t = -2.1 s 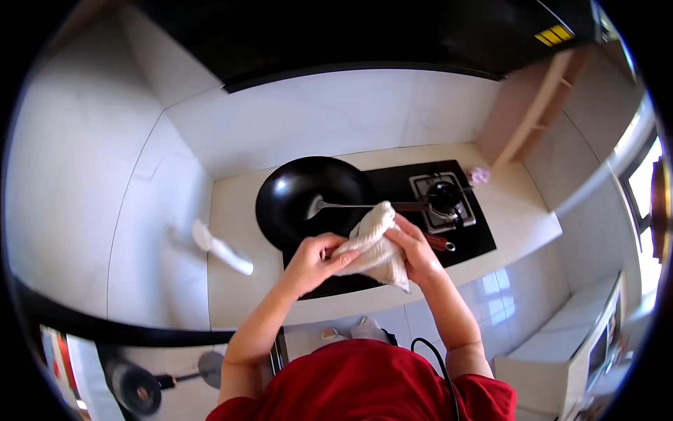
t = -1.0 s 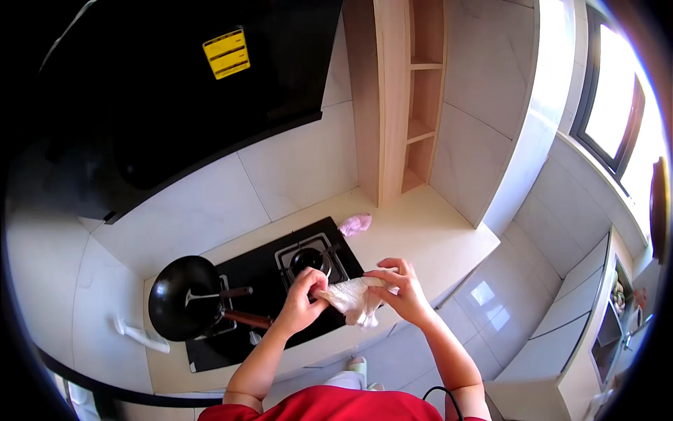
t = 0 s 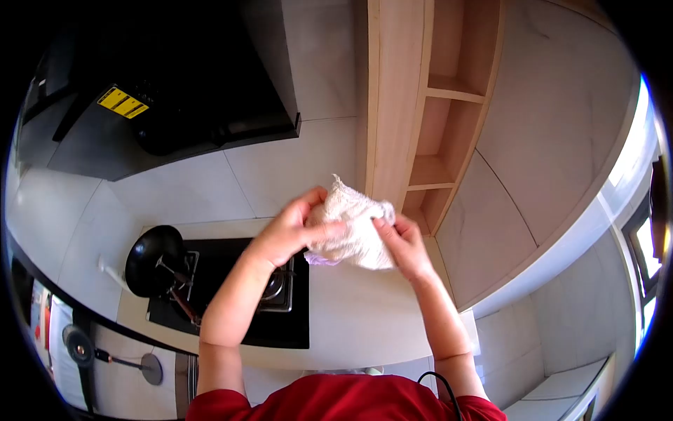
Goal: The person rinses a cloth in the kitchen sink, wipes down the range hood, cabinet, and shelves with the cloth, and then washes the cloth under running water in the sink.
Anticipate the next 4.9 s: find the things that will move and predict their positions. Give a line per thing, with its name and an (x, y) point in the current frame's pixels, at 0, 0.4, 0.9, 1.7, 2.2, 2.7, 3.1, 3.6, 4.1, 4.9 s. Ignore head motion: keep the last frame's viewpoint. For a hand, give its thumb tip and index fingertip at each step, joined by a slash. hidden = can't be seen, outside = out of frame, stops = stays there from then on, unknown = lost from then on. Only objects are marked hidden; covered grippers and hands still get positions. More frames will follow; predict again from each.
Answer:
off-white cleaning cloth: (352, 226) (393, 163) (445, 73) (409, 21) (402, 10) (387, 172) (431, 20) (389, 114) (383, 126) (370, 161)
left hand: (344, 230)/(344, 207) (359, 153)/(351, 128) (402, 28)/(405, 13) (403, 42)/(397, 17) (392, 30)/(392, 8) (377, 186)/(378, 171) (384, 15)/outside (367, 129)/(365, 108) (362, 141)/(357, 122) (346, 156)/(355, 153)
right hand: (376, 223)/(367, 222) (433, 139)/(436, 124) (404, 29)/(407, 8) (400, 46)/(401, 21) (391, 31)/(394, 11) (377, 187)/(378, 170) (382, 23)/outside (365, 132)/(368, 109) (362, 149)/(361, 125) (360, 174)/(365, 162)

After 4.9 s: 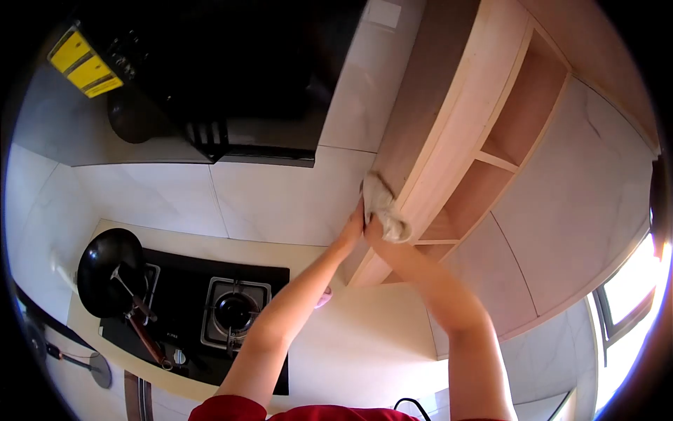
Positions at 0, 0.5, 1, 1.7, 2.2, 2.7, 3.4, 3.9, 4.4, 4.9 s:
off-white cleaning cloth: (383, 207) (446, 52) (418, 86) (400, 149) (367, 214) (348, 263) (382, 280) (492, 131) (548, 31) (563, 56)
left hand: (361, 199)/(367, 194) (406, 69)/(413, 64) (401, 103)/(399, 95) (374, 180)/(373, 169) (356, 227)/(358, 222) (345, 266)/(348, 266) (371, 291)/(361, 276) (481, 157)/(477, 127) (533, 37)/(535, 16) (554, 73)/(569, 62)
right hand: (368, 218)/(374, 205) (433, 82)/(435, 71) (398, 117)/(398, 108) (392, 182)/(391, 175) (357, 227)/(356, 219) (331, 259)/(331, 252) (377, 292)/(371, 280) (475, 162)/(483, 135) (526, 40)/(538, 24) (559, 73)/(568, 62)

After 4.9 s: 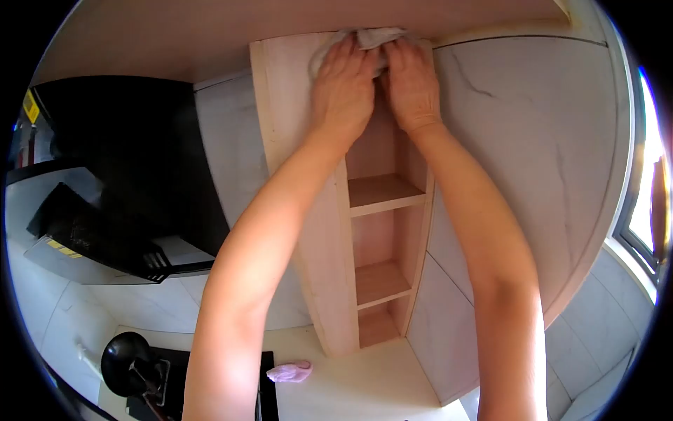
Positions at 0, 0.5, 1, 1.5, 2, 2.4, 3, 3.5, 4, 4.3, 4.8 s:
off-white cleaning cloth: (370, 44) (418, 90) (413, 178) (404, 302) (297, 333) (361, 283) outside (385, 18) outside outside (396, 21)
left hand: (369, 74)/(376, 45) (412, 118)/(416, 96) (411, 196)/(414, 185) (366, 309)/(350, 278) (288, 299)/(305, 288) (287, 316)/(318, 293) outside (356, 10)/outside outside outside (331, 15)/(320, 14)
right hand: (385, 66)/(384, 44) (418, 122)/(423, 98) (417, 206)/(425, 187) (436, 299)/(419, 275) (375, 358)/(356, 363) (347, 293)/(360, 262) (458, 12)/(460, 10) (426, 10)/(402, 1) (531, 1)/outside (505, 12)/outside (441, 18)/(430, 12)

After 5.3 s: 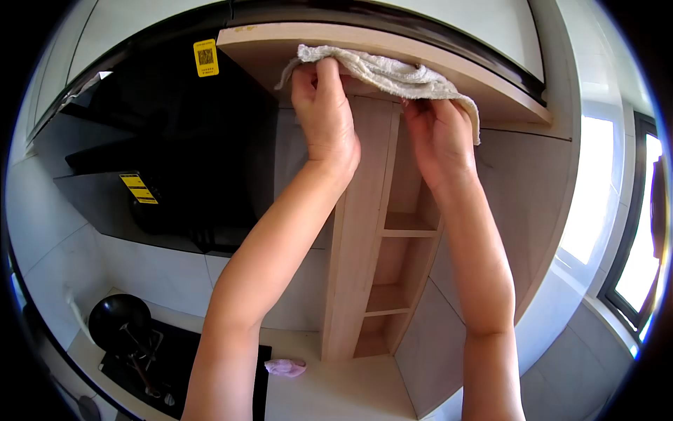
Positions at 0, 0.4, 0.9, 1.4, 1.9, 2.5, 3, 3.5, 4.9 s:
off-white cleaning cloth: (382, 77) (345, 98) (314, 65) (297, 87) (266, 88) (277, 151) (274, 108) (272, 193) (310, 117)
left hand: (328, 57)/(333, 59) (310, 87)/(303, 82) (263, 49)/(267, 38) (276, 85)/(269, 74) (263, 114)/(257, 85) (236, 134)/(265, 110) (263, 139)/(266, 117) (264, 143)/(257, 116) (259, 155)/(247, 137)
right hand: (430, 81)/(421, 68) (367, 94)/(368, 86) (349, 56)/(339, 45) (305, 92)/(304, 84) (274, 95)/(261, 87) (269, 157)/(267, 150) (254, 119)/(256, 98) (263, 197)/(262, 182) (285, 123)/(289, 111)

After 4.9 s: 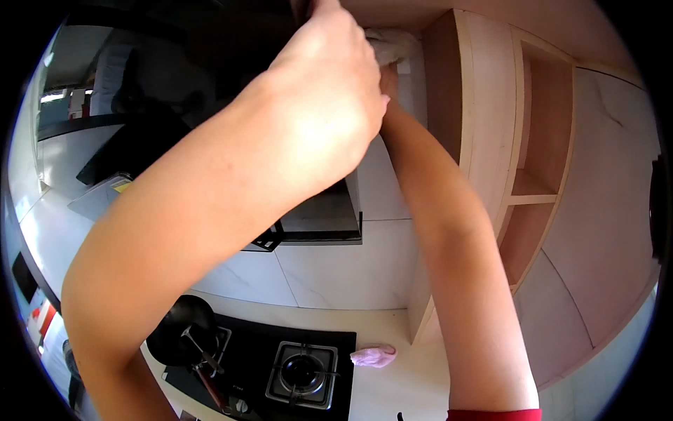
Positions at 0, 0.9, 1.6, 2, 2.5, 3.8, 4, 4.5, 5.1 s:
off-white cleaning cloth: (391, 48) (396, 40) (401, 36) (357, 33) (375, 181) (375, 217) (247, 221) (351, 242) (280, 222)
left hand: (362, 94)/(328, 64) (354, 121)/(298, 104) (343, 147)/(321, 137) (339, 136)/(323, 130) (354, 134)/(345, 130) (363, 105)/(403, 53) (319, 49)/outside (342, 276)/(338, 248) (290, 259)/(261, 240)
right hand: (357, 60)/(359, 44) (399, 32)/(402, 21) (419, 13)/(416, 2) (344, 44)/(337, 40) (361, 202)/(361, 182) (341, 243)/(331, 221) (289, 207)/(256, 187) (363, 252)/(346, 244) (279, 237)/(256, 222)

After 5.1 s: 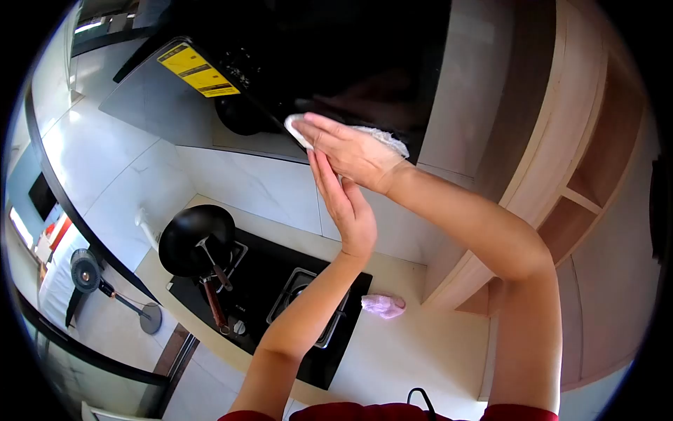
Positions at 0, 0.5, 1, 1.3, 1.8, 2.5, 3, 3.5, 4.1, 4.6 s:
off-white cleaning cloth: (342, 135) (390, 163) (407, 19) (352, 68) (393, 126) (338, 88) (378, 168) (452, 191) (469, 332) (482, 406)
left hand: (345, 176)/(318, 149) (385, 201)/(370, 177) (450, 171)/(375, 55) (325, 129)/(281, 90) (383, 181)/(348, 135) (340, 126)/(286, 104) (375, 203)/(357, 170) (441, 236)/(435, 198) (450, 319)/(447, 305) (504, 366)/(504, 371)
right hand: (335, 151)/(313, 130) (397, 183)/(376, 165) (427, 63)/(367, 19) (344, 106)/(288, 74) (390, 147)/(361, 124) (331, 128)/(294, 97) (385, 190)/(366, 168) (448, 219)/(438, 199) (486, 323)/(472, 315) outside/(481, 413)

